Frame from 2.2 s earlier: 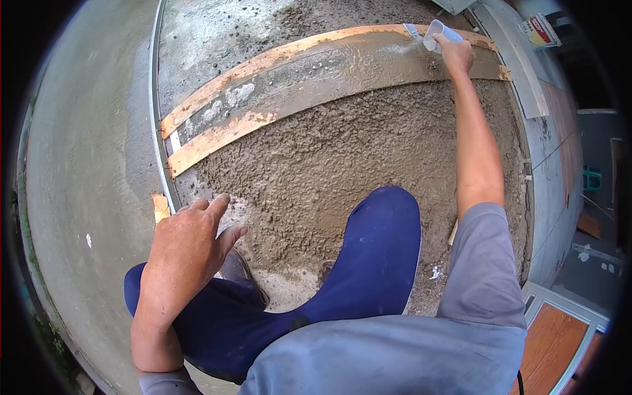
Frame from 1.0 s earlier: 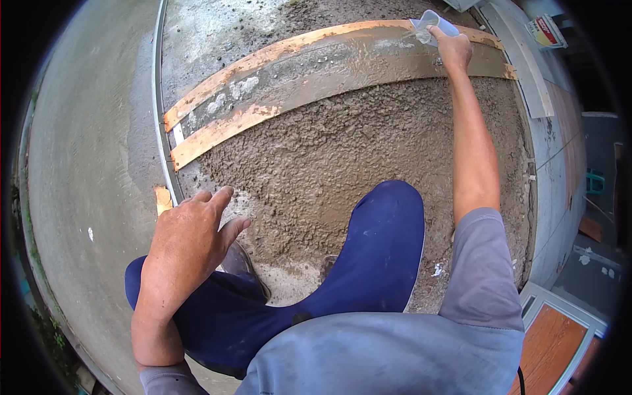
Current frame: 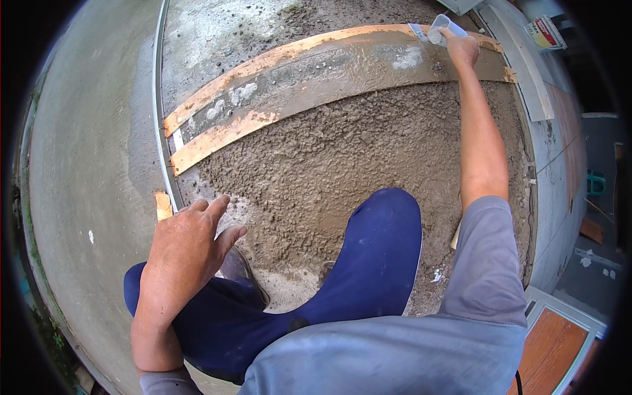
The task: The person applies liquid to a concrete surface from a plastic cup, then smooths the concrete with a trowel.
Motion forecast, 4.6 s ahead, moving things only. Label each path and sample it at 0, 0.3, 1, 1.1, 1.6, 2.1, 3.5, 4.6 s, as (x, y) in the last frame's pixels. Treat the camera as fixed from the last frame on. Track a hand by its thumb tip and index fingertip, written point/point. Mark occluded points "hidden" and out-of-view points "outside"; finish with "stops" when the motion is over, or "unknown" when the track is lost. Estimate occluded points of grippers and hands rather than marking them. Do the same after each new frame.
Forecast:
translucent plastic cup: (445, 30) (436, 27) (410, 23) (403, 23) (418, 34) (392, 27) (400, 31) (352, 26)
right hand: (440, 30)/(459, 39) (430, 28)/(450, 36) (399, 27)/(421, 31) (397, 29)/(418, 33) (409, 36)/(430, 42) (380, 34)/(405, 34) (389, 35)/(415, 38) (342, 37)/(371, 29)

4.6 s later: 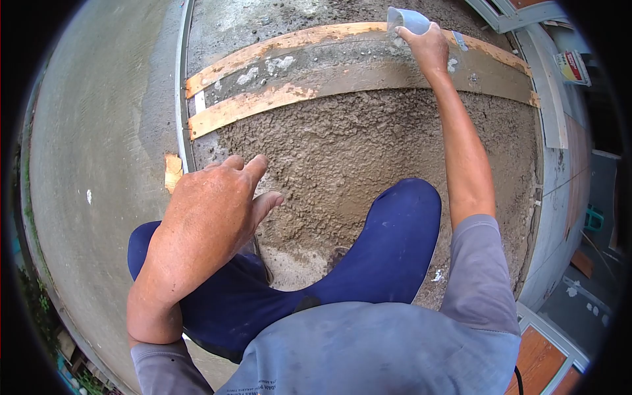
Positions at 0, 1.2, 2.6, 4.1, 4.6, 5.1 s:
translucent plastic cup: (408, 23) (382, 23) (351, 23) (386, 30) (454, 42) (491, 50)
left hand: (274, 200)/(259, 164) (267, 196)/(254, 161) (260, 190)/(247, 159) (265, 183)/(252, 150) (274, 188)/(258, 151) (272, 197)/(252, 160)
right hand: (397, 30)/(424, 30) (373, 31)/(400, 29) (343, 35)/(369, 26) (376, 37)/(402, 35) (447, 44)/(466, 53) (484, 49)/(499, 59)

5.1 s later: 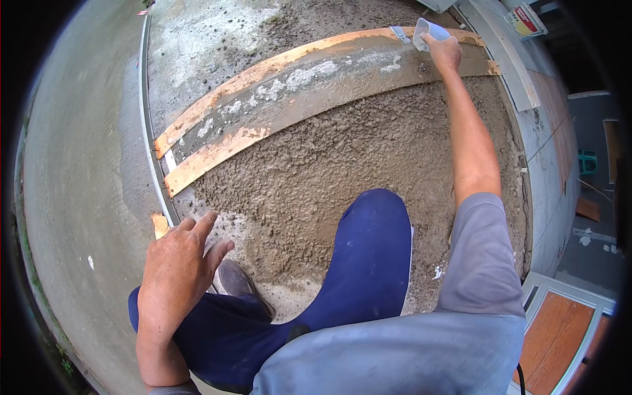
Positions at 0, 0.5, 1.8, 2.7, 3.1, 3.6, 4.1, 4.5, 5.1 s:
translucent plastic cup: (430, 34) (427, 31) (373, 40) (267, 58) (226, 78) (196, 96) (174, 111) (168, 117) (193, 98)
left hand: (230, 247)/(209, 218) (236, 249)/(215, 223) (231, 253)/(212, 225) (219, 261)/(204, 241) (220, 261)/(202, 246) (215, 262)/(200, 247) (214, 264)/(199, 248) (209, 264)/(194, 248) (207, 261)/(192, 246)
right hand: (422, 36)/(441, 39) (420, 33)/(441, 37) (366, 47)/(392, 42) (260, 73)/(283, 54) (224, 93)/(245, 72) (196, 113)/(212, 85) (177, 128)/(188, 98) (169, 132)/(181, 108) (189, 114)/(208, 92)

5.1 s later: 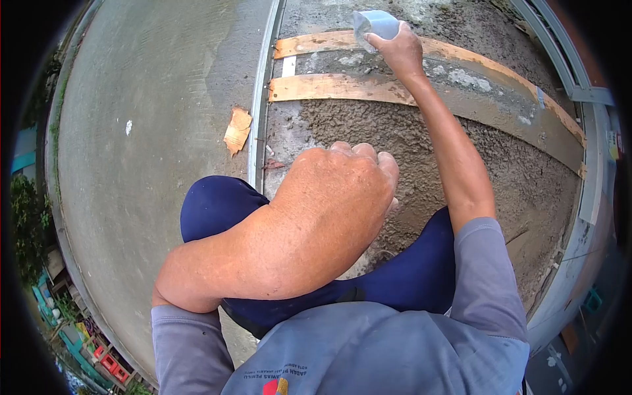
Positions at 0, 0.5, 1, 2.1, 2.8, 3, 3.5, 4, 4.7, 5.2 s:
translucent plastic cup: (375, 28) (434, 49) (513, 139) hidden hidden (614, 173) (606, 166) (606, 165) (605, 161) (603, 154)
left hand: (387, 201)/(369, 174) (397, 200)/(388, 162) (411, 243)/(397, 207) outside/(480, 384) (514, 355)/(510, 344) (519, 346)/(517, 333) (514, 344)/(508, 331) (514, 340)/(508, 327) (505, 346)/(498, 333) (502, 349)/(494, 337)
right hand: (366, 38)/(390, 32) (434, 50)/(443, 56) (523, 150)/(508, 146) unknown

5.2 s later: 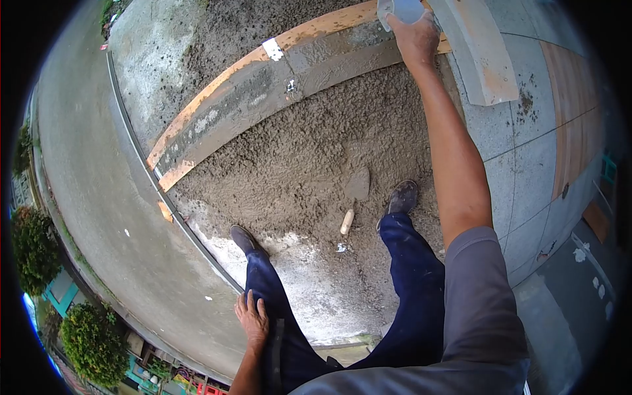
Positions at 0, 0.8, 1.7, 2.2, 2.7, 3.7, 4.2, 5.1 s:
translucent plastic cup: (400, 12) (353, 18) (382, 16) (393, 17) (423, 9) (442, 6) (410, 3) (330, 21)
right hand: (381, 19)/(415, 15) (333, 29)/(371, 14) (366, 23)/(403, 13) (378, 21)/(413, 17) (407, 12)/(439, 16) (433, 11)/(464, 15) (392, 12)/(426, 7) (321, 33)/(355, 19)

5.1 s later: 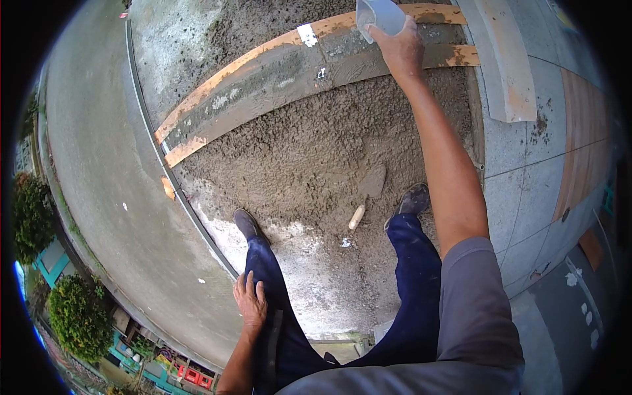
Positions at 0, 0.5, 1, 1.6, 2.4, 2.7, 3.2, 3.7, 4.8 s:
translucent plastic cup: (379, 17) (375, 19) (402, 17) (450, 24) (481, 29) (484, 29) (497, 37) (442, 22) (451, 26)
right hand: (370, 26)/(402, 20) (362, 30)/(397, 23) (384, 22)/(417, 22) (435, 27)/(463, 33) (467, 29)/(492, 39) (476, 31)/(501, 45) (480, 34)/(503, 48) (432, 25)/(461, 29) (442, 31)/(470, 37)

